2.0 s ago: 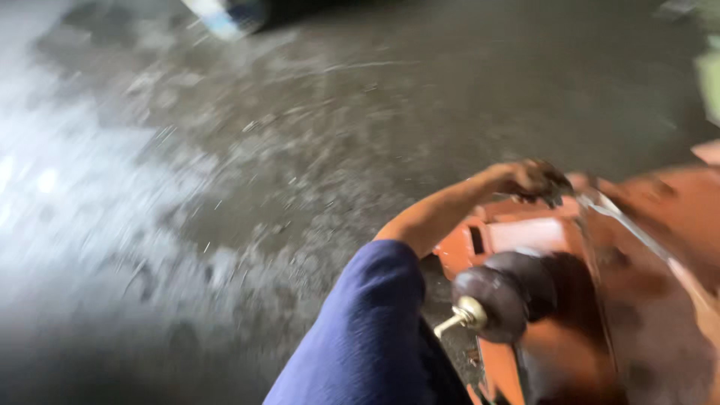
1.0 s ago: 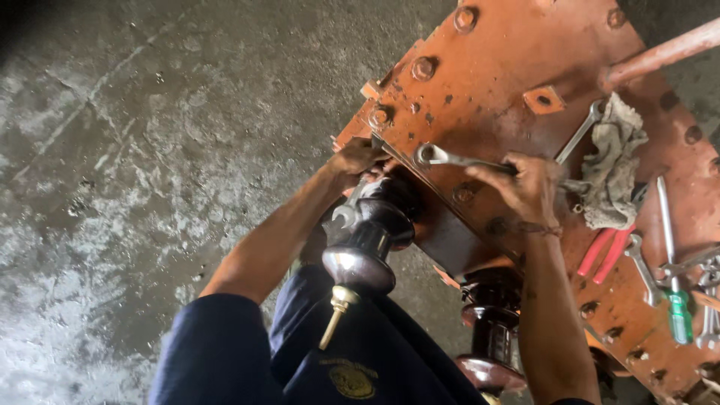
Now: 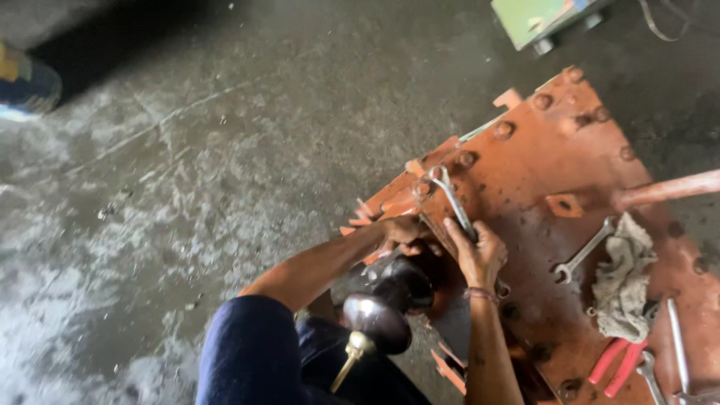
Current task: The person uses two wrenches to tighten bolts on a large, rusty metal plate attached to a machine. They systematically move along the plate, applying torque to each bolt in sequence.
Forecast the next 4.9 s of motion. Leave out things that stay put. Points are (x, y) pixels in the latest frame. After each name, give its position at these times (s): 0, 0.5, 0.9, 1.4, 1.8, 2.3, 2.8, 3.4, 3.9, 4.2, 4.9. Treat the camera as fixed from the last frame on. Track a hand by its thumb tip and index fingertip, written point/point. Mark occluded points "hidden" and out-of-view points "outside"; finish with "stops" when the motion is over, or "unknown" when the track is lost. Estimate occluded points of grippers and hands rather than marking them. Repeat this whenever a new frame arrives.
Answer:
long steel ring wrench: (469, 228) (471, 232) (501, 258) (515, 271) (509, 264) (491, 324) (483, 330) (485, 334) (501, 285) (495, 252) (461, 282)
steel open-ended wrench: (382, 250) (389, 253) (389, 255) (383, 243) (383, 245) (381, 252) (368, 255) (395, 253) (387, 264) hidden hidden
left hand: (437, 232)/(441, 232) (428, 235)/(431, 232) (418, 233)/(428, 230) (411, 227)/(418, 228) (407, 231)/(420, 231) (413, 228)/(418, 227) (402, 240)/(402, 241) (412, 241)/(412, 240) (429, 244)/(427, 244) (442, 228)/(426, 213) (442, 223)/(414, 200)
right hand: (448, 220)/(465, 242) (454, 222)/(469, 246) (498, 244)/(494, 266) (497, 260)/(520, 281) (481, 261)/(515, 285) (483, 308)/(479, 327) (485, 319)/(473, 339) (485, 324)/(473, 345) (482, 274)/(499, 299) (474, 246)/(500, 262) (467, 261)/(473, 276)

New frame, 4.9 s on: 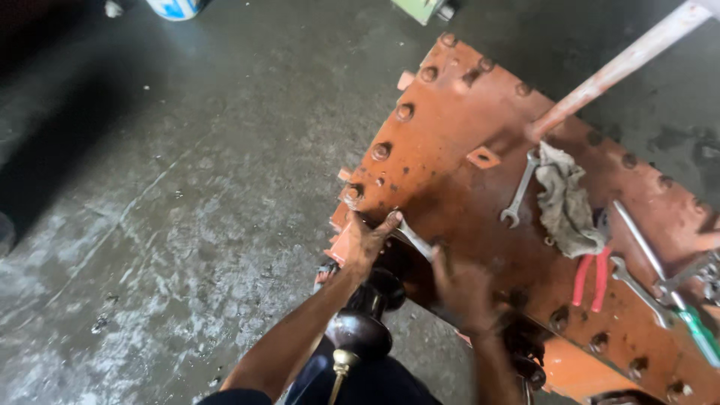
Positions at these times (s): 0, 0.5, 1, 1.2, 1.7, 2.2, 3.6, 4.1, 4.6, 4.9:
long steel ring wrench: (441, 261) (454, 241) (457, 216) (447, 273) (497, 189) (491, 164) (488, 187) (474, 238) (468, 205) (479, 175)
steel open-ended wrench: hidden hidden hidden hidden (368, 246) hidden hidden (353, 237) (344, 243) (350, 230)
left hand: (401, 216)/(371, 204) (396, 219)/(363, 204) (400, 218)/(353, 205) (403, 208)/(353, 192) (418, 202)/(393, 182) (425, 177)/(376, 164) (407, 172)/(379, 161) (400, 200)/(375, 179) (387, 208)/(363, 193) (393, 179)/(365, 167)
right hand: (438, 241)/(451, 251) (435, 233)/(459, 243) (432, 225)/(465, 231) (446, 242)/(456, 234) (481, 193)/(508, 193) (506, 190)/(530, 196) (510, 180)/(524, 204) (485, 231)/(499, 249) (477, 186)/(500, 197) (485, 179)/(507, 185)

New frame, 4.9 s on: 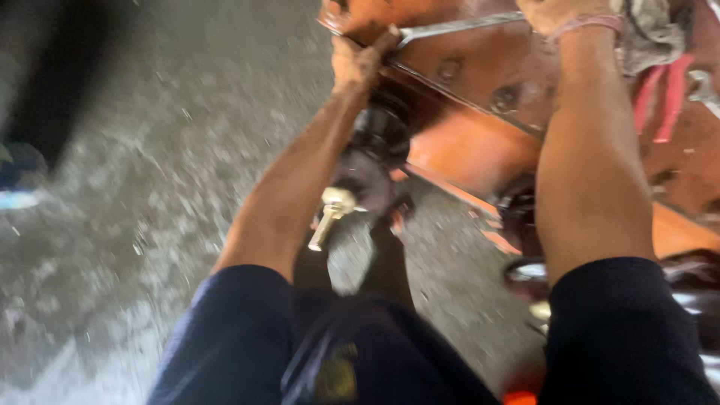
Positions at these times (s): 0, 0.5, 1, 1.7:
long steel ring wrench: (506, 18) (513, 76) (494, 58) (470, 28)
steel open-ended wrench: (350, 99) (359, 72) (352, 114) hidden
left hand: (395, 26)/(363, 23) (418, 10)/(409, 1) (404, 66)/(376, 63) (367, 23)/(354, 35)
right hand: (514, 18)/(544, 28) (539, 52)/(550, 69) (493, 70)/(545, 72) (471, 29)/(523, 19)

